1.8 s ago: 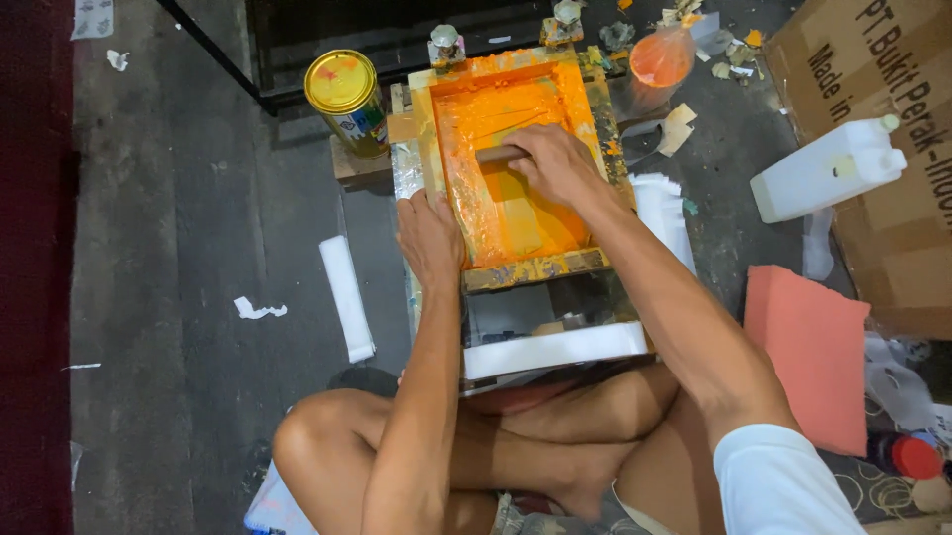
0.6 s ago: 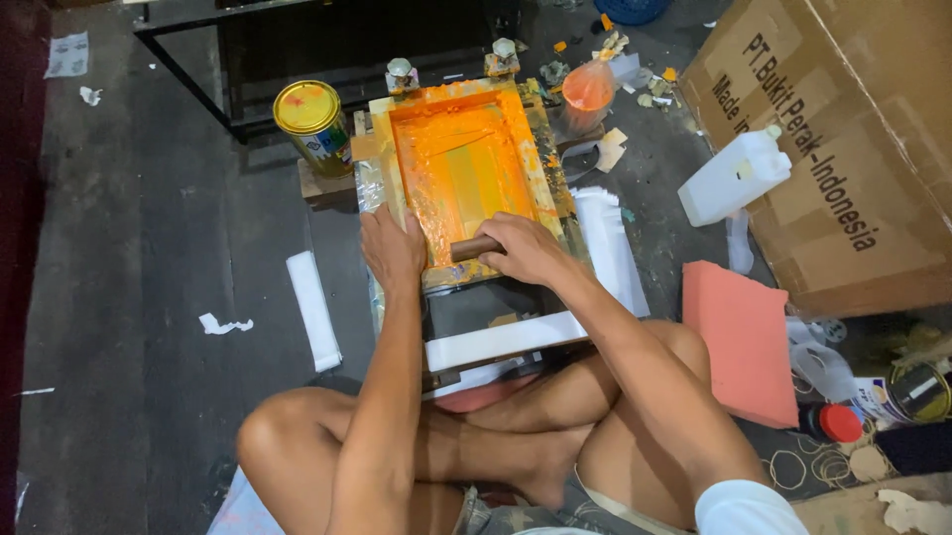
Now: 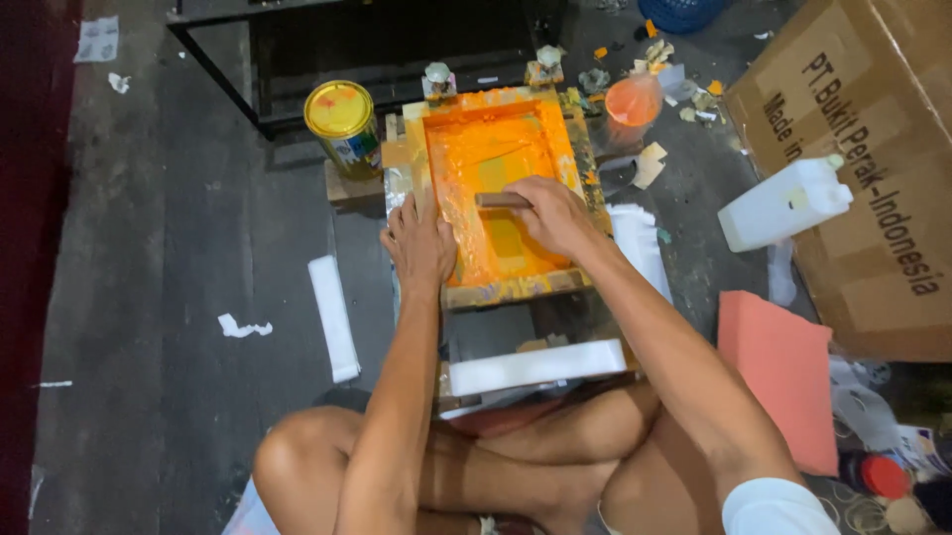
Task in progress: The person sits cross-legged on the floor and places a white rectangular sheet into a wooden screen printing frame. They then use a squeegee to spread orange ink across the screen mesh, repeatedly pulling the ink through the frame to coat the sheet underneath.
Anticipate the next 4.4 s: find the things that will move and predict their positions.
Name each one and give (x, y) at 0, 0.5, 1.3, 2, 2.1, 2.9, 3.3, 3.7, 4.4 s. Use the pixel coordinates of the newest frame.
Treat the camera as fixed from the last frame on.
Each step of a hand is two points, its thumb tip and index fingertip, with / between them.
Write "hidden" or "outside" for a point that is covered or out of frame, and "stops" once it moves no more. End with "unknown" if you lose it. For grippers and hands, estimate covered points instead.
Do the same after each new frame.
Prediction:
wooden squeegee: (509, 201) (499, 193) (517, 272) stops
left hand: (440, 223)/(431, 189) (443, 216)/(436, 197) (445, 244)/(433, 219) stops
right hand: (515, 207)/(502, 197) (505, 201)/(490, 192) (525, 279)/(531, 281) (524, 281)/(522, 278) (524, 279)/(519, 278) (528, 287)/(513, 273) stops

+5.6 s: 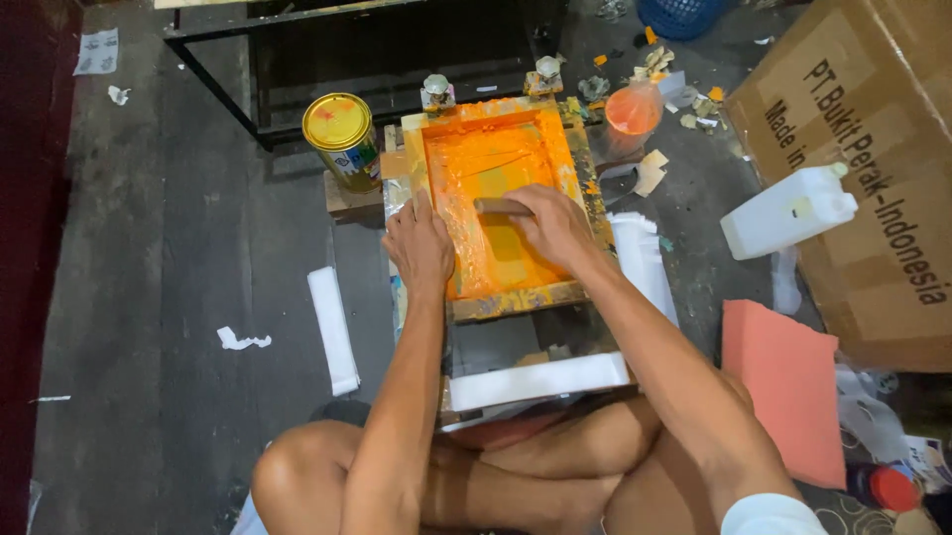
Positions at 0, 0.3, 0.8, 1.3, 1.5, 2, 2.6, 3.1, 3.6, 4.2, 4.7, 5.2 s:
wooden squeegee: (507, 207) (498, 190) (513, 285) (515, 290) (514, 289) (510, 248) (496, 204) (512, 275) (516, 285) stops
left hand: (431, 215)/(422, 191) (431, 208)/(420, 185) (438, 240)/(415, 225) (441, 257)/(417, 246) (442, 258)/(417, 245) (437, 223)/(424, 195) (432, 203)/(422, 174) (438, 245)/(414, 225) (439, 253)/(414, 235) stops
right hand: (514, 214)/(501, 204) (502, 197)/(490, 189) (525, 289)/(521, 289) (525, 292)/(527, 296) (529, 299)/(513, 288) (527, 255)/(511, 249) (506, 211)/(491, 199) (520, 279)/(511, 277) (524, 291)/(525, 293) stops

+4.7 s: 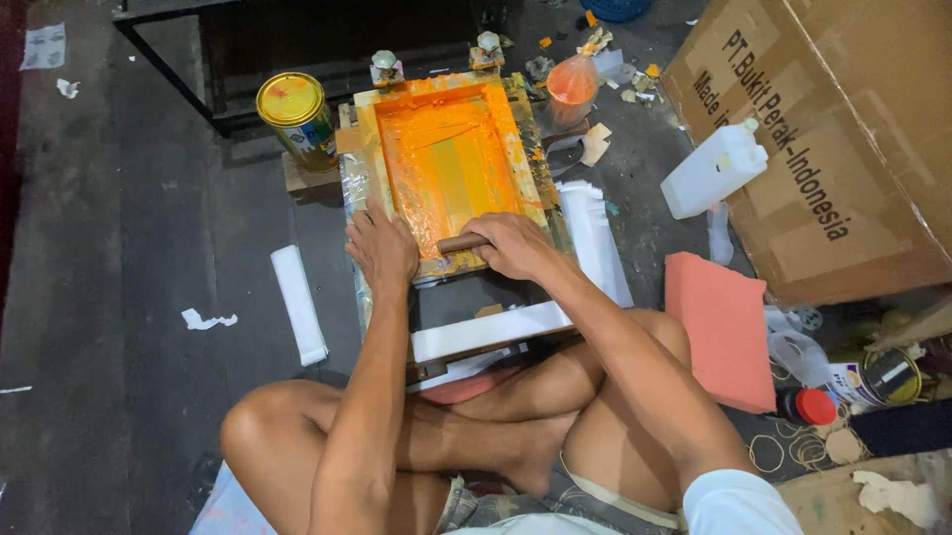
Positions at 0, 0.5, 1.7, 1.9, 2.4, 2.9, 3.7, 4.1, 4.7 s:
wooden squeegee: (467, 241) (467, 242) (466, 244) (466, 247) (456, 166) (453, 195) (467, 240) (466, 240) (463, 204)
left hand: (397, 218)/(370, 201) (397, 218)/(371, 203) (395, 217)/(370, 203) (395, 218)/(371, 202) (389, 189)/(365, 177) (387, 189)/(366, 178) (390, 213)/(373, 207) (391, 213)/(373, 206) (386, 192)/(368, 186)
right hand: (476, 246)/(474, 246) (476, 247)/(473, 246) (477, 251)/(465, 242) (479, 254)/(465, 243) (458, 175)/(450, 162) (461, 200)/(454, 197) (477, 243)/(484, 247) (476, 244)/(480, 248) (472, 216)/(465, 215)

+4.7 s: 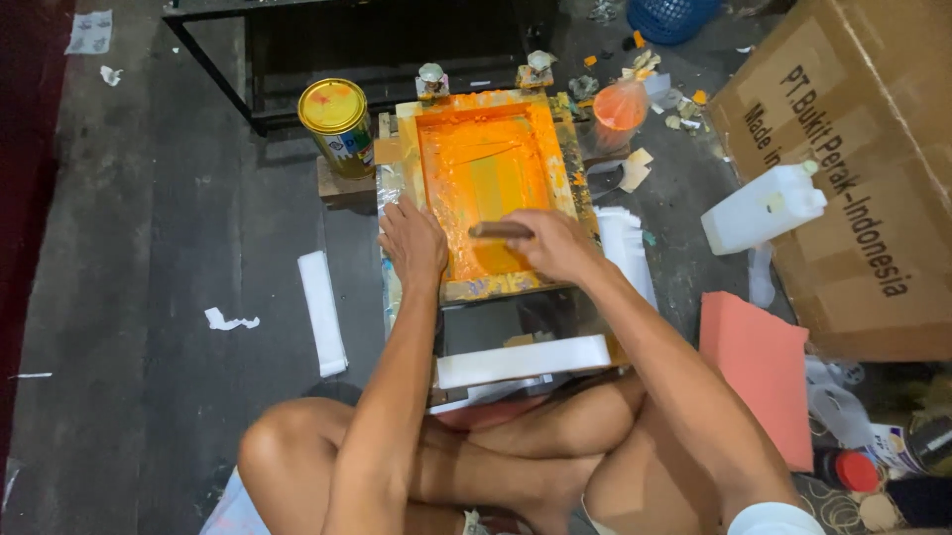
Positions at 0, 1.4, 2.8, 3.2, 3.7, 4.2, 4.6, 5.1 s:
wooden squeegee: (504, 230) (547, 239) (484, 178) (485, 202) (501, 267) (501, 269) (502, 267) (488, 180)
left hand: (423, 209)/(405, 200) (440, 243)/(419, 216) (421, 214)/(404, 212) (417, 213)/(403, 210) (428, 226)/(403, 217) (427, 225)/(404, 219) (425, 226)/(404, 219) (418, 207)/(401, 201)
right hand: (513, 243)/(506, 242) (543, 256)/(549, 243) (491, 184)/(475, 172) (496, 208)/(479, 204) (512, 271)/(508, 273) (510, 270)/(516, 278) (509, 273)/(504, 273) (498, 190)/(480, 175)

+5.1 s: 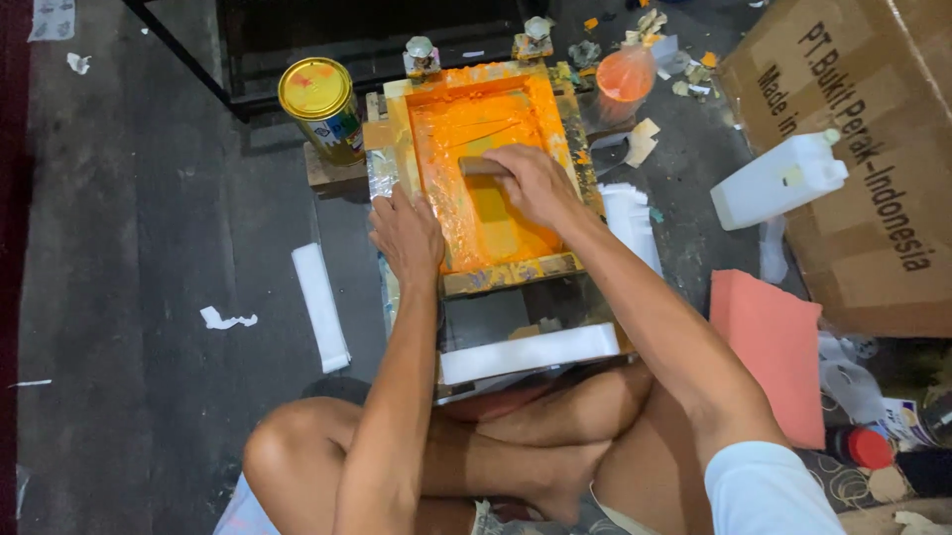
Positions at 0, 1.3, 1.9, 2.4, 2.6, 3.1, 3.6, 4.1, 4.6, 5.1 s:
wooden squeegee: (491, 165) (512, 262) (511, 264) (511, 264) (511, 263) (511, 263) (511, 263) (510, 263) (510, 265) (509, 253)
left hand: (418, 196)/(400, 191) (433, 228)/(405, 212) (432, 228)/(405, 212) (431, 228)/(405, 212) (432, 228)/(405, 212) (432, 230)/(406, 213) (431, 229)/(406, 213) (432, 230)/(406, 212) (431, 229)/(405, 213) (423, 214)/(400, 200)
right hand: (502, 175)/(483, 161) (518, 266)/(524, 272) (519, 269)/(524, 274) (521, 267)/(519, 270) (522, 268)/(520, 271) (519, 268)/(519, 270) (520, 268)/(513, 270) (519, 269)/(511, 267) (520, 270)/(514, 269) (517, 259)/(503, 260)

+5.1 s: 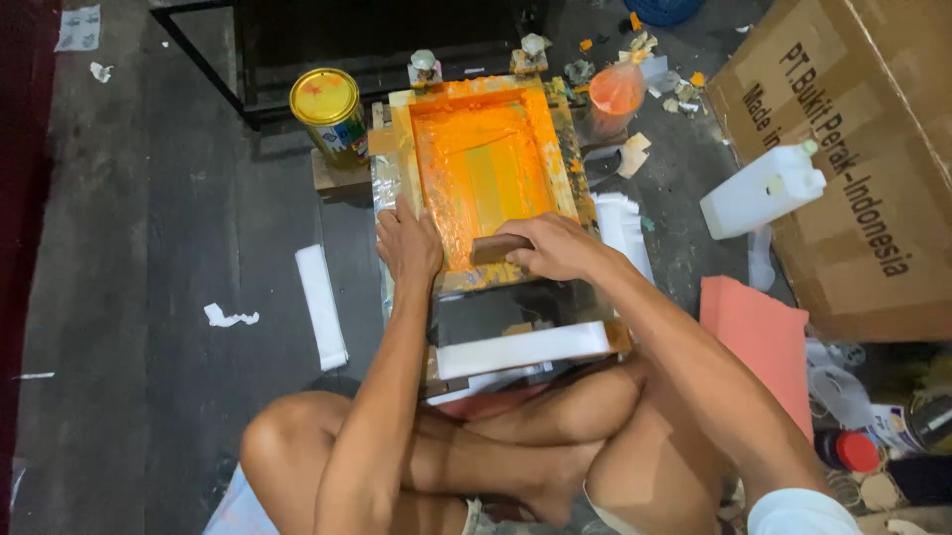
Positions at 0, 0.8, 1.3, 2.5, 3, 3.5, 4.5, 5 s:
wooden squeegee: (503, 247) (486, 194) (505, 255) (492, 196) (482, 179) (501, 254) (502, 258) (481, 159)
left hand: (422, 213)/(401, 200) (418, 185)/(399, 177) (429, 230)/(404, 218) (420, 192)/(401, 186) (414, 194)/(399, 181) (425, 220)/(405, 206) (422, 203)/(401, 196) (415, 190)/(400, 181)
right hand: (510, 252)/(497, 253) (494, 202)/(481, 194) (511, 259)/(507, 263) (505, 203)/(487, 190) (489, 189)/(475, 174) (509, 259)/(499, 259) (517, 263)/(499, 259) (489, 170)/(471, 154)

